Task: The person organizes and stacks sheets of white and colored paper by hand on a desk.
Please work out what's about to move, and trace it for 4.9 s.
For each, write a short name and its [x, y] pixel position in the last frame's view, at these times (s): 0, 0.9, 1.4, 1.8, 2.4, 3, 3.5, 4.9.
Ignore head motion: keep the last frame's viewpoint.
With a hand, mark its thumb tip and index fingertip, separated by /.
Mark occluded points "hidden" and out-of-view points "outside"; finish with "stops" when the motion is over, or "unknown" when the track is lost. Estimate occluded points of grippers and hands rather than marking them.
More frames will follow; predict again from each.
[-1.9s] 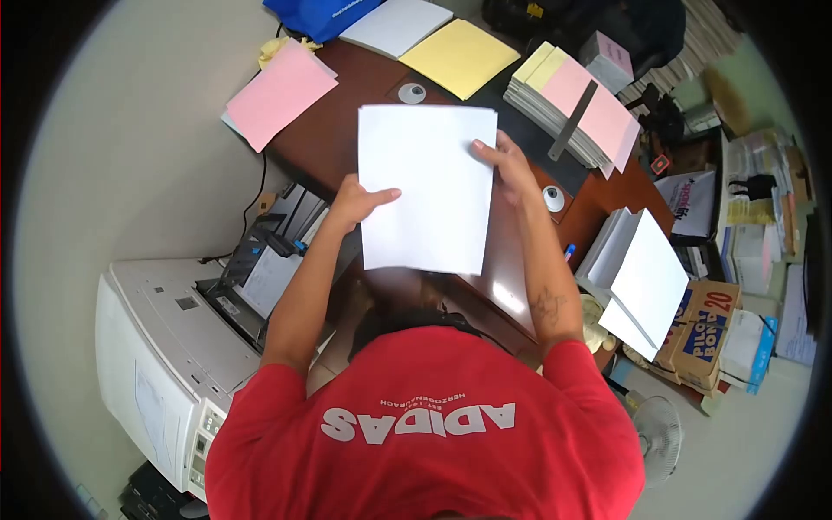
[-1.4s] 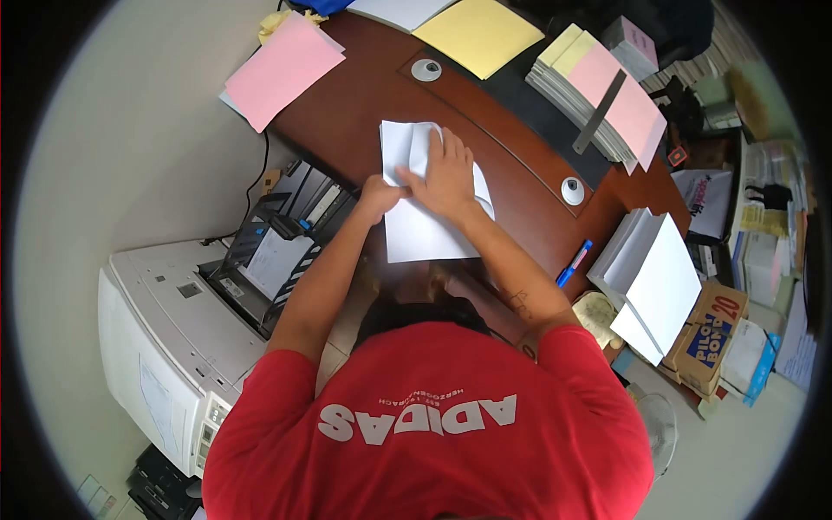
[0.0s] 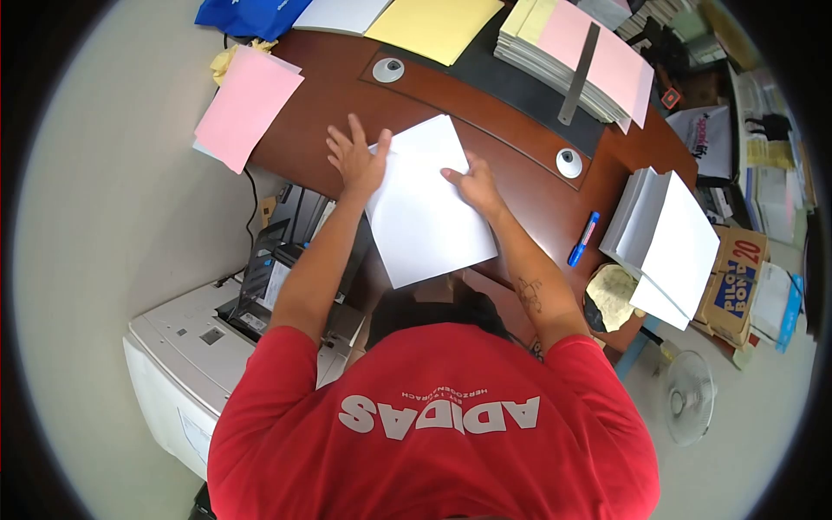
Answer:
stack of white paper: [426, 201] [417, 200] [409, 193] [418, 198] [407, 193] [414, 192] [419, 182] [420, 183]
left hand: [389, 134]/[348, 114] [389, 214]/[393, 212] [422, 232]/[402, 227] [414, 233]/[401, 219] [414, 199]/[381, 176] [356, 199]/[385, 212] [392, 215]/[374, 207] [398, 174]/[395, 174]
right hand: [444, 173]/[451, 157] [462, 215]/[462, 203] [410, 220]/[469, 185] [458, 180]/[482, 181] [431, 227]/[429, 228] [451, 213]/[447, 210] [459, 216]/[475, 202] [447, 180]/[460, 178]

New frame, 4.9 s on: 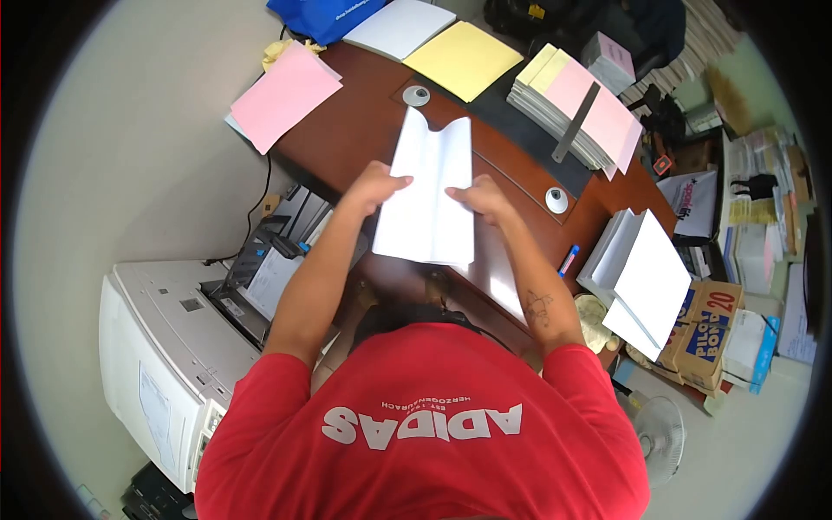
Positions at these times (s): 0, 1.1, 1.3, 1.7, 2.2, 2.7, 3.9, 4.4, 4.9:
stack of white paper: [428, 191] [419, 162] [409, 199] [417, 206] [429, 212] [435, 205] [426, 195] [423, 193] [427, 203]
left hand: [411, 178]/[407, 180] [397, 172]/[392, 160] [384, 202]/[383, 201] [389, 219]/[398, 218] [387, 217]/[386, 217] [394, 209]/[385, 196] [381, 179]/[386, 182] [382, 183]/[371, 188] [372, 191]/[378, 200]
right hand: [451, 191]/[461, 194] [441, 120]/[454, 109] [451, 155]/[470, 152] [456, 227]/[445, 228] [469, 237]/[473, 225] [475, 215]/[481, 206] [468, 185]/[475, 185] stops

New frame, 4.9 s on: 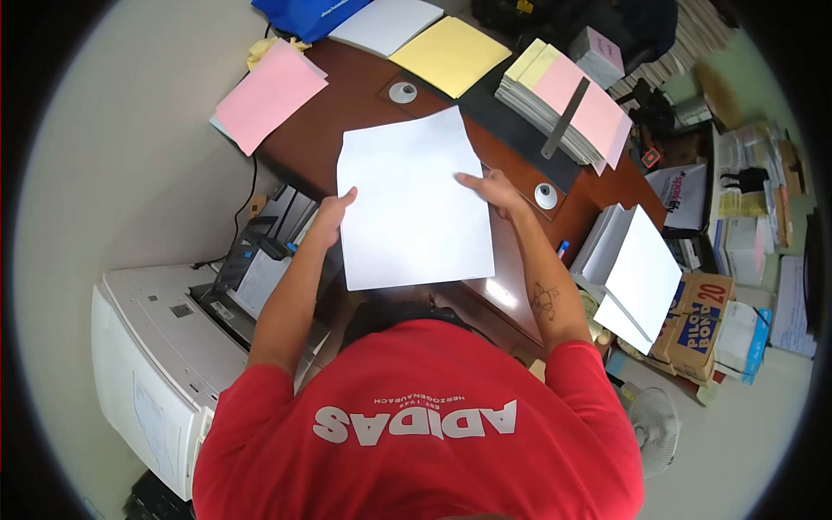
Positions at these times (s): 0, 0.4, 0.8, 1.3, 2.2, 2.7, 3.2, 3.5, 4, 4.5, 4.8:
stack of white paper: [415, 201] [414, 195] [431, 201] [415, 202] [411, 201] [414, 212] [424, 161] [443, 167] [439, 191] [435, 196] [430, 193]
left hand: [360, 190]/[365, 199] [373, 169]/[377, 159] [446, 205]/[427, 149] [352, 174]/[364, 175] [379, 176]/[367, 179] [371, 188]/[374, 196] [363, 169]/[364, 161] [391, 194]/[383, 176] [396, 207]/[383, 180] [392, 206]/[374, 179] [384, 203]/[370, 172]
right hand: [455, 180]/[460, 184] [454, 183]/[464, 172] [459, 183]/[463, 169] [459, 182]/[461, 177] [451, 181]/[470, 179] [455, 201]/[466, 201] [488, 168]/[489, 155] [479, 199]/[493, 181] [483, 209]/[503, 183] [486, 203]/[507, 181] [475, 206]/[492, 184]

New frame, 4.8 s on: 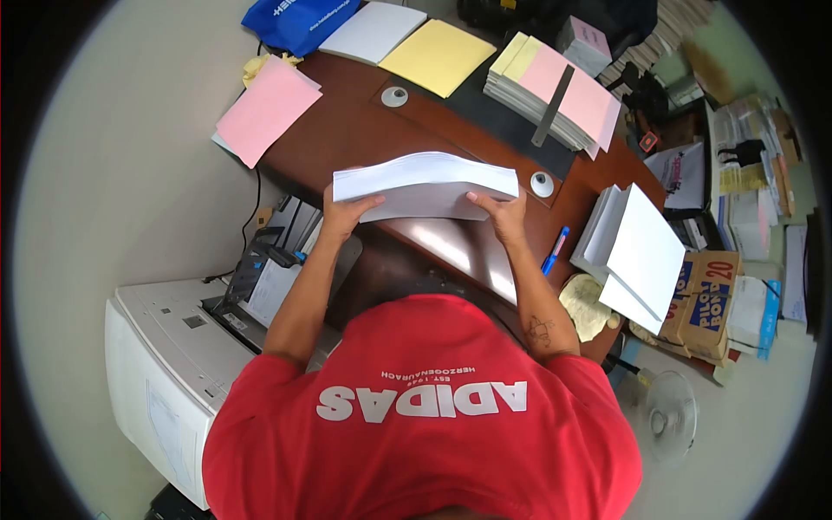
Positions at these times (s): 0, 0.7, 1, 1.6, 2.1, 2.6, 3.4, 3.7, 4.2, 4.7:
stack of white paper: [425, 187] [403, 176] [335, 151] [399, 190] [391, 175] [397, 171] [417, 158] [412, 165] [397, 199] [401, 181]
left hand: [382, 201]/[367, 173] [356, 182]/[347, 160] [274, 168]/[333, 173] [344, 212]/[350, 213] [361, 207]/[357, 200] [362, 175]/[360, 180] [372, 179]/[363, 163] [370, 180]/[363, 162] [361, 174]/[363, 174] [363, 168]/[357, 159]
right hand: [468, 196]/[484, 174] [443, 175]/[457, 163] [396, 170]/[383, 142] [472, 206]/[453, 206] [425, 194]/[420, 186] [439, 184]/[440, 180] [460, 182]/[467, 167] [452, 183]/[463, 162] [442, 183]/[446, 160] [437, 180]/[443, 184]

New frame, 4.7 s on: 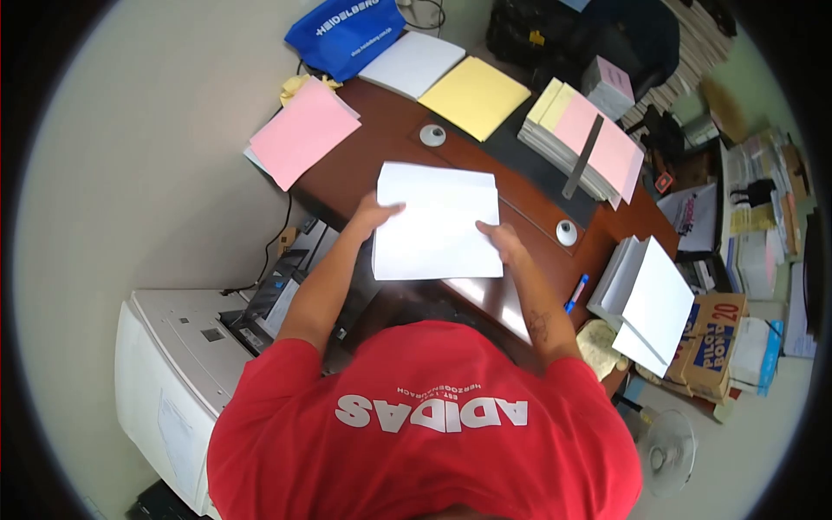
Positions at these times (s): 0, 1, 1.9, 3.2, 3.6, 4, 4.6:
left hand: [402, 207]/[395, 197] [397, 224]/[396, 227] [408, 233]/[399, 227] [410, 222]/[398, 194] [407, 232]/[396, 206] [388, 225]/[382, 215] [357, 238]/[380, 242]
right hand: [471, 225]/[475, 228] [476, 230]/[483, 217] [446, 223]/[455, 220] [489, 227]/[507, 206] [479, 238]/[499, 213] [462, 172]/[485, 153] [445, 253]/[442, 251]

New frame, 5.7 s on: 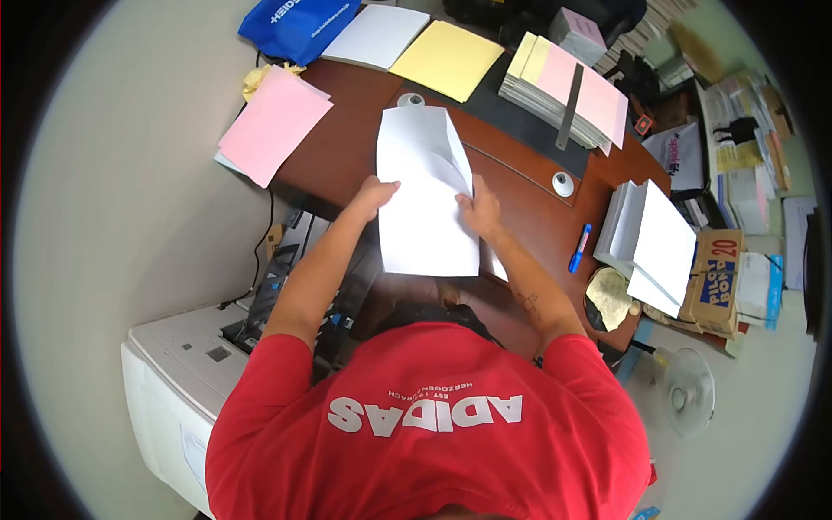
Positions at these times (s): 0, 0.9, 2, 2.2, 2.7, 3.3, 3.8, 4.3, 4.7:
stack of white paper: [426, 192] [429, 201] [446, 225] [441, 220] [457, 178] [468, 180] [461, 190] [460, 182] [453, 186]
left hand: [401, 183]/[393, 191] [410, 207]/[393, 193] [412, 224]/[398, 220] [411, 221]/[406, 227] [415, 201]/[416, 197] [436, 196]/[419, 170] [437, 195]/[421, 166] [431, 185]/[423, 159] [423, 203]/[415, 175]
right hand: [461, 198]/[470, 188] [448, 204]/[452, 204] [466, 236]/[463, 230] [467, 239]/[481, 228] [494, 200]/[491, 193] [497, 196]/[516, 171] [489, 197]/[509, 175] [481, 193]/[500, 174] [468, 207]/[482, 189]

